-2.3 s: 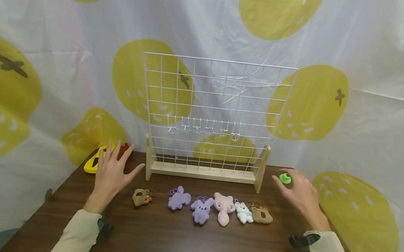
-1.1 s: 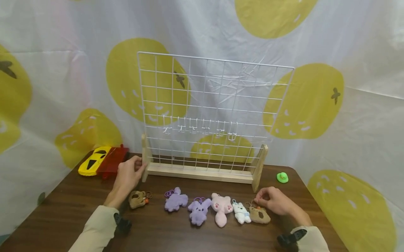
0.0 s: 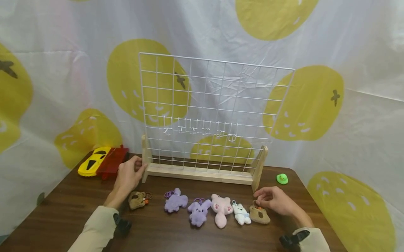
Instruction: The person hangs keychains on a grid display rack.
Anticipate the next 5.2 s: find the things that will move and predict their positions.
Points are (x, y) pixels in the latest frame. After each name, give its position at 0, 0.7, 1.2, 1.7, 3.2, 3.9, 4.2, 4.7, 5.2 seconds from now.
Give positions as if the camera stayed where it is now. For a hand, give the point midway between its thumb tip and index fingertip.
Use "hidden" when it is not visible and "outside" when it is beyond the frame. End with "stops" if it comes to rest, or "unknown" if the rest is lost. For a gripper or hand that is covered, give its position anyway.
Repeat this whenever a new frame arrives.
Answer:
brown plush keychain with orange charm: (259, 215) (255, 184) (249, 164) (239, 157) (230, 151) stops
right hand: (255, 196) (263, 170) (255, 150) (245, 142) (243, 142) (240, 185) (237, 196) (237, 200) (240, 203)

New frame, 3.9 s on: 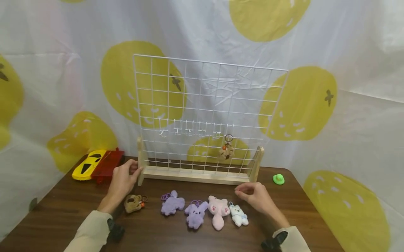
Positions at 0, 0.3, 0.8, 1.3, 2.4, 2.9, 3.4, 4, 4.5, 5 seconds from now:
white plush keychain: (239, 216) (239, 216) (240, 221) (240, 223) (232, 171) (216, 160) (208, 146) (214, 147) stops
right hand: (237, 186) (234, 197) (234, 201) (238, 204) (242, 161) (226, 148) (220, 136) (219, 140) (222, 162) (221, 185)

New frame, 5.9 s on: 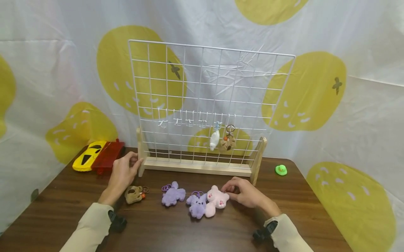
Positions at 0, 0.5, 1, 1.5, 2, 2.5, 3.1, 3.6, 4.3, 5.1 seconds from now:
pink plush keychain: (217, 200) (219, 195) (224, 182) (211, 168) (208, 159) (199, 142) (195, 140) (193, 139) (199, 139) (202, 140)
right hand: (225, 189) (227, 182) (230, 166) (219, 154) (212, 138) (207, 126) (206, 123) (205, 124) (212, 131) (205, 178)

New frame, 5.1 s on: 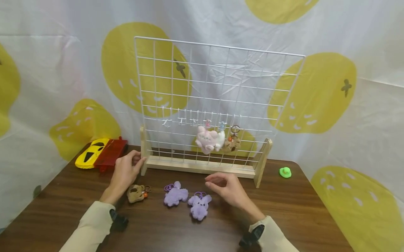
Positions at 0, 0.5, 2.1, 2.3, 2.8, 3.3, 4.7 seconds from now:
purple bunny plush keychain: (199, 206) (199, 207) (201, 210) (201, 208) (201, 191) (199, 174) (183, 138)
right hand: (208, 178) (205, 188) (207, 194) (207, 191) (211, 177) (212, 161) (200, 127)

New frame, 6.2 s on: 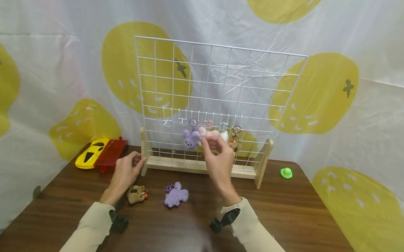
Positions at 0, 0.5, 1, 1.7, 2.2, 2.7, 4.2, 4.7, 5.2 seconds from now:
purple plush keychain: (176, 195) (176, 195) (175, 197) (184, 198) (184, 199) (183, 200) (191, 191) (184, 175) (177, 153)
right hand: (204, 139) (192, 170) (179, 187) (181, 195) (184, 196) (184, 197) (192, 173) (190, 155) (187, 138)

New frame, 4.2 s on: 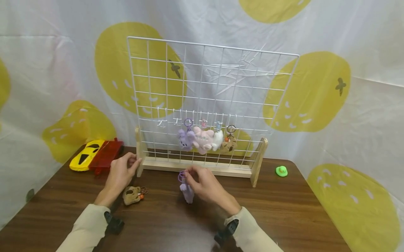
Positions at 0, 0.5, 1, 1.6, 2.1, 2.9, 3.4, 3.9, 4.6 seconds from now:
purple plush keychain: (187, 191) (179, 175) (173, 153) (169, 140) (172, 140) (176, 139) stops
left hand: (146, 157) (146, 157) (146, 157) (146, 157) (146, 157) (146, 157) (146, 157) (146, 157) (150, 178)
right hand: (188, 172) (186, 155) (182, 138) (181, 126) (182, 126) (183, 143) (231, 152) (258, 161) (257, 165)

